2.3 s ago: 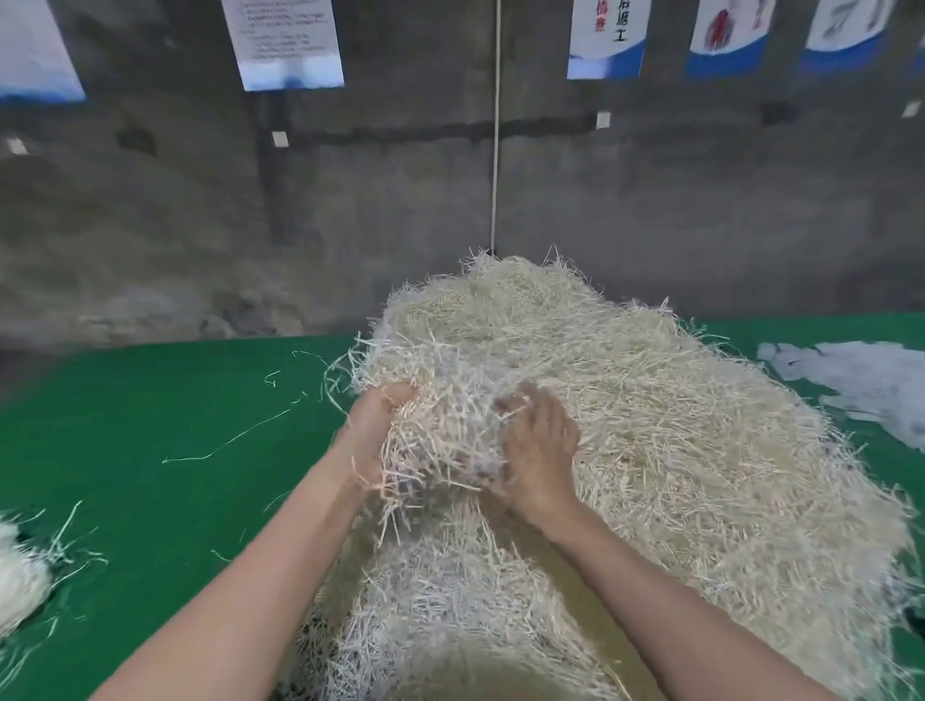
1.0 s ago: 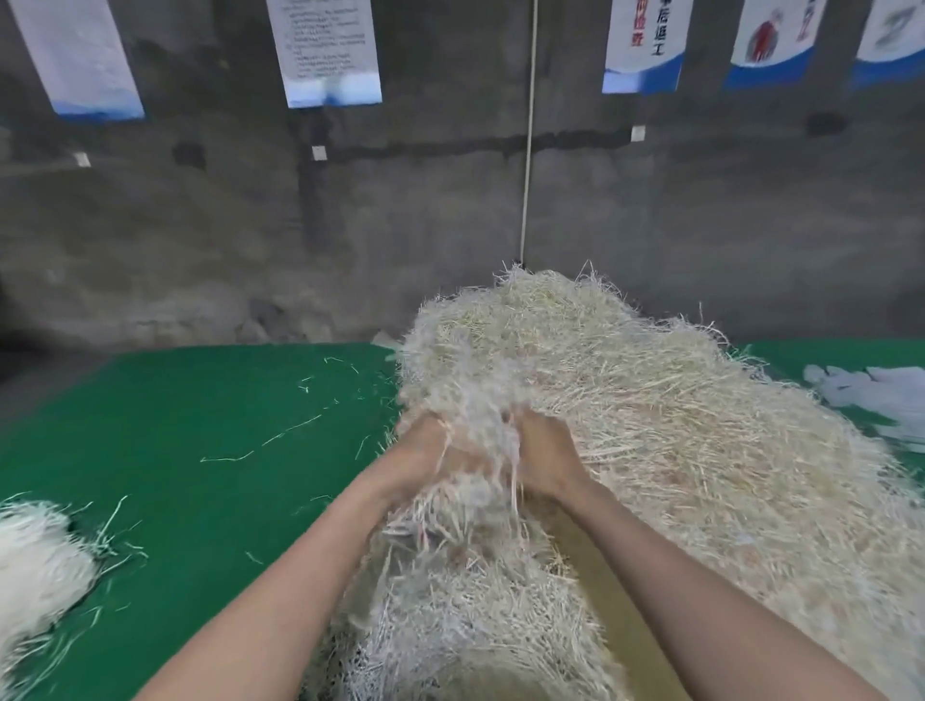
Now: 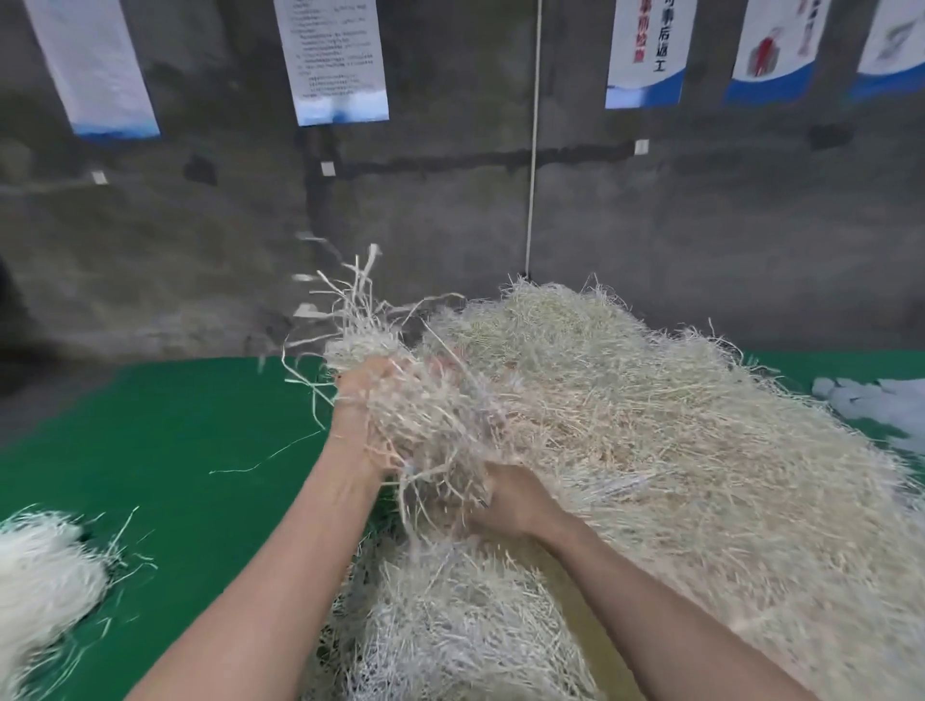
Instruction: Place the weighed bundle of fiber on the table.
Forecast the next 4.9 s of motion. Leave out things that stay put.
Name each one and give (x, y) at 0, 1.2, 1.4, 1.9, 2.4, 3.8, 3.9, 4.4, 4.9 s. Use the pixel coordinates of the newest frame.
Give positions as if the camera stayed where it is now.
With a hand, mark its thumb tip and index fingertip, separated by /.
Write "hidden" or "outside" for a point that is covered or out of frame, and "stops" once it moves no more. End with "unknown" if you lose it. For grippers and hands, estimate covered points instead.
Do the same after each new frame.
small ball of pale fiber: (415, 405) (385, 402) (396, 410) (427, 429) (377, 422) (242, 495) (241, 521) (280, 523) (138, 595)
left hand: (401, 359)/(409, 369) (346, 370)/(363, 390) (360, 393)/(373, 414) (420, 434)/(421, 448) (394, 461)/(392, 393) (320, 495)/(318, 506) (296, 505)/(309, 491) (169, 513)/(134, 442) (214, 495)/(261, 493)
right hand: (461, 523)/(465, 467) (529, 507)/(521, 454) (485, 425)/(492, 324) (469, 398)/(441, 400) (388, 408)/(398, 373) (248, 472)/(323, 485) (277, 469)/(297, 477) (337, 486)/(372, 412) (150, 592)/(170, 548)

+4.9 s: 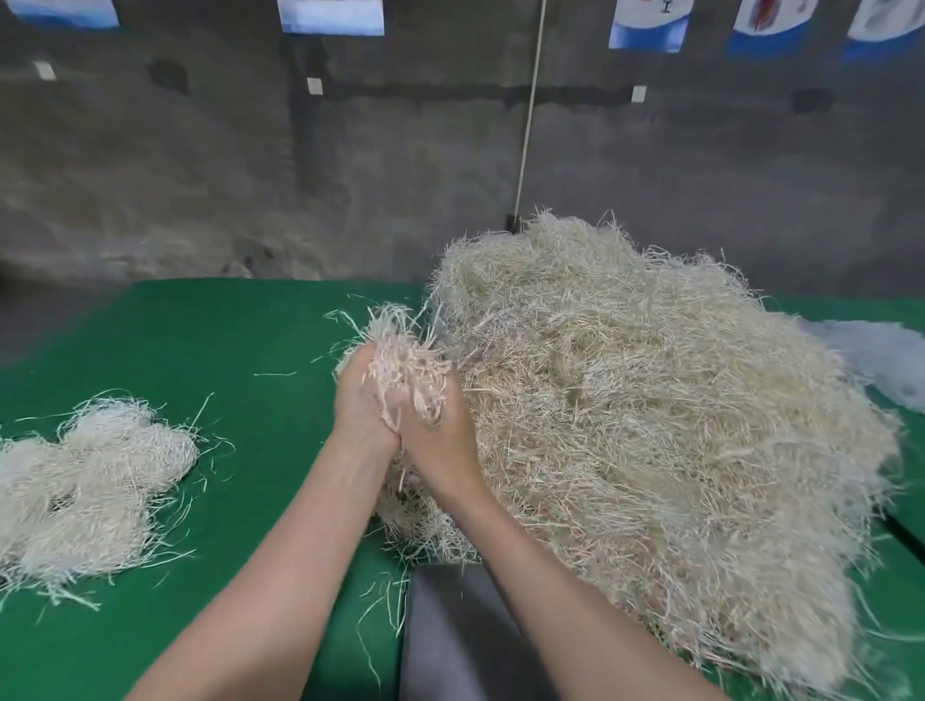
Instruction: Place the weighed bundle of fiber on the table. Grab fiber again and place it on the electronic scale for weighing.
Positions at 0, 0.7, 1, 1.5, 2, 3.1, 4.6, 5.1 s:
small ball of pale fiber: (402, 373) (415, 408) (432, 473) (484, 566) (493, 617) (491, 628) (461, 517) (495, 450)
left hand: (387, 339)/(409, 346) (396, 411)/(389, 368) (355, 404)/(389, 411) (469, 492)/(453, 491) (461, 588)/(457, 546) (416, 541)/(413, 520) (372, 508)/(386, 508) (484, 408)/(501, 416)
right hand: (378, 388)/(399, 355) (406, 377)/(405, 394) (430, 432)/(475, 415) (491, 563)/(475, 494) (512, 587)/(518, 537) (527, 545)/(516, 519) (466, 534)/(473, 463) (475, 400)/(487, 337)

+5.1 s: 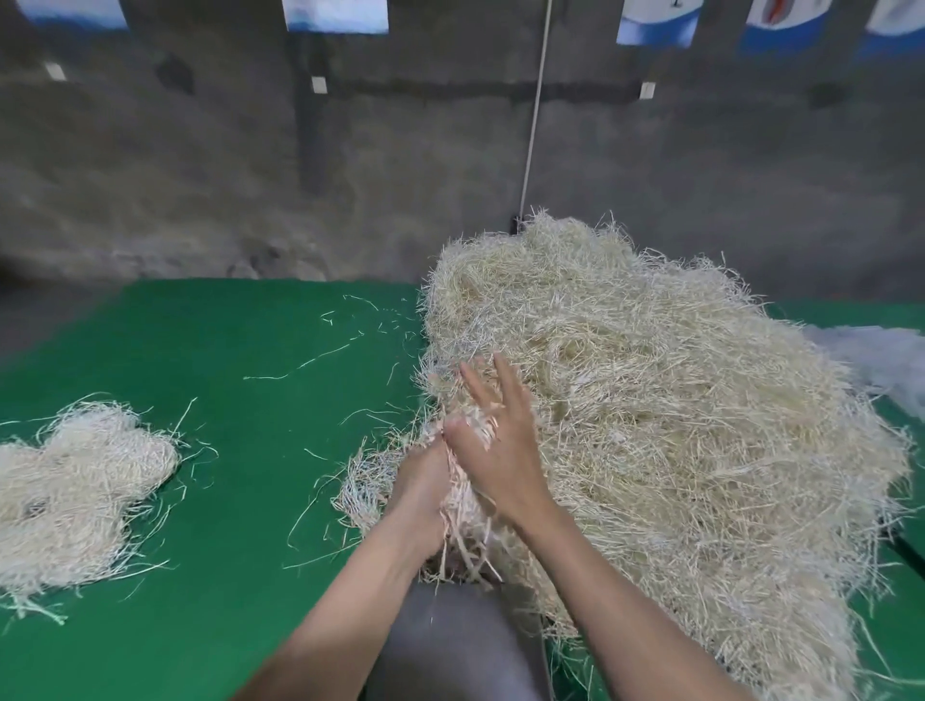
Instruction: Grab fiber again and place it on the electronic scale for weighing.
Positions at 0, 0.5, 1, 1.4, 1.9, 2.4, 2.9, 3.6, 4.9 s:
small ball of pale fiber: (462, 470) (431, 452) (471, 415) (470, 442) (485, 425) (457, 433) (466, 469) (452, 437) (452, 459)
left hand: (456, 423)/(476, 431) (404, 448)/(370, 437) (421, 390)/(454, 406) (464, 428)/(489, 431) (461, 399)/(441, 387) (458, 405)/(470, 405) (431, 389)/(449, 407) (437, 409)/(456, 433) (437, 398)/(447, 435)
right hand: (437, 419)/(454, 350) (420, 430)/(428, 371) (503, 355)/(502, 356) (454, 395)/(481, 343) (521, 375)/(506, 390) (436, 416)/(455, 361) (479, 395)/(490, 392) (459, 429)/(446, 451) (465, 435)/(460, 457)

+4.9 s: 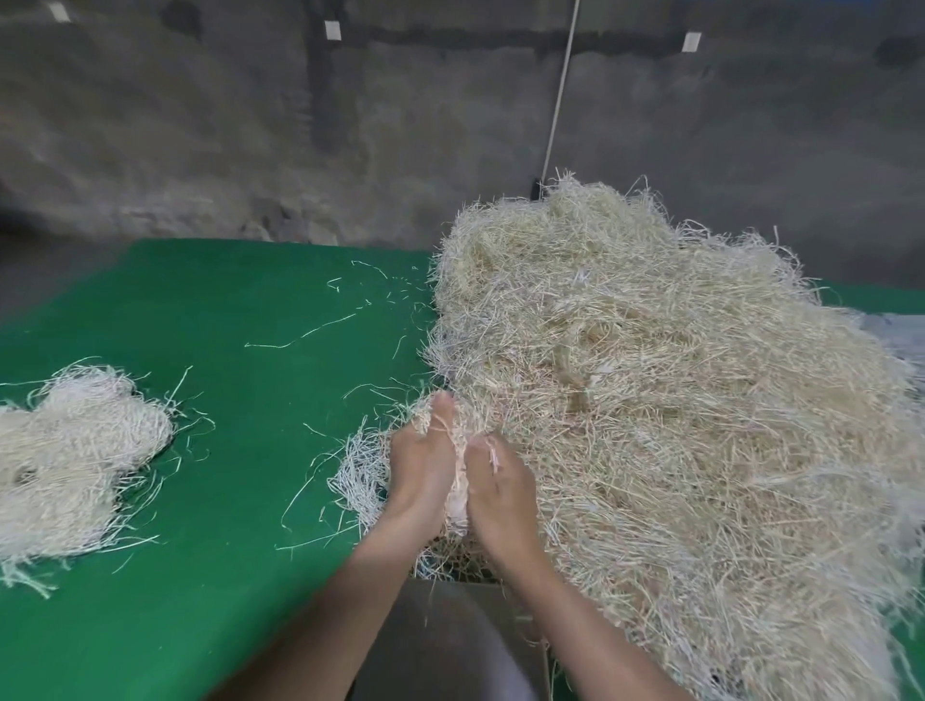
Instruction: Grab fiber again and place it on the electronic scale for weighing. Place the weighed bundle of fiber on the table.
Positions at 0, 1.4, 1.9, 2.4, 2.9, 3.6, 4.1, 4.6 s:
small ball of pale fiber: (454, 455) (452, 466) (306, 462) (137, 387) hidden hidden (183, 382) (183, 382)
left hand: (440, 387)/(451, 425) (448, 428)/(415, 416) (312, 501)/(291, 444) (154, 434)/(137, 405) unknown
right hand: (470, 430)/(463, 452) (484, 431)/(460, 428) (405, 441)/(399, 435) (293, 552)/(261, 501) unknown

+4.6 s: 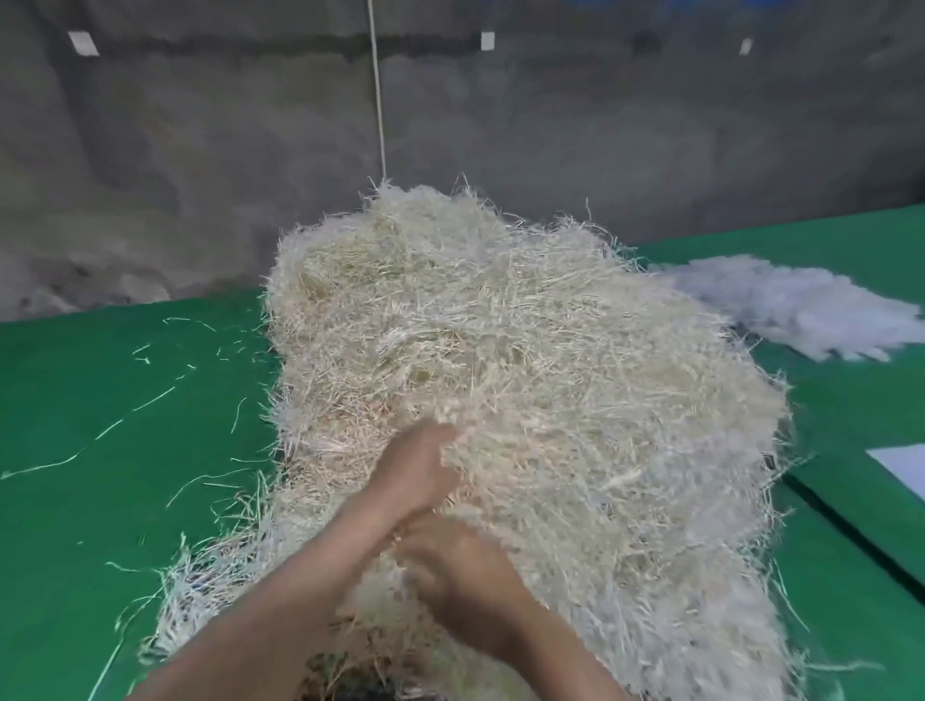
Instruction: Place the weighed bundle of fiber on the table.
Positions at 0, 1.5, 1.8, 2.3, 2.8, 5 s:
loose bunch of pale fiber: hidden (316, 301) (387, 273) (295, 286) (278, 290) (327, 314)

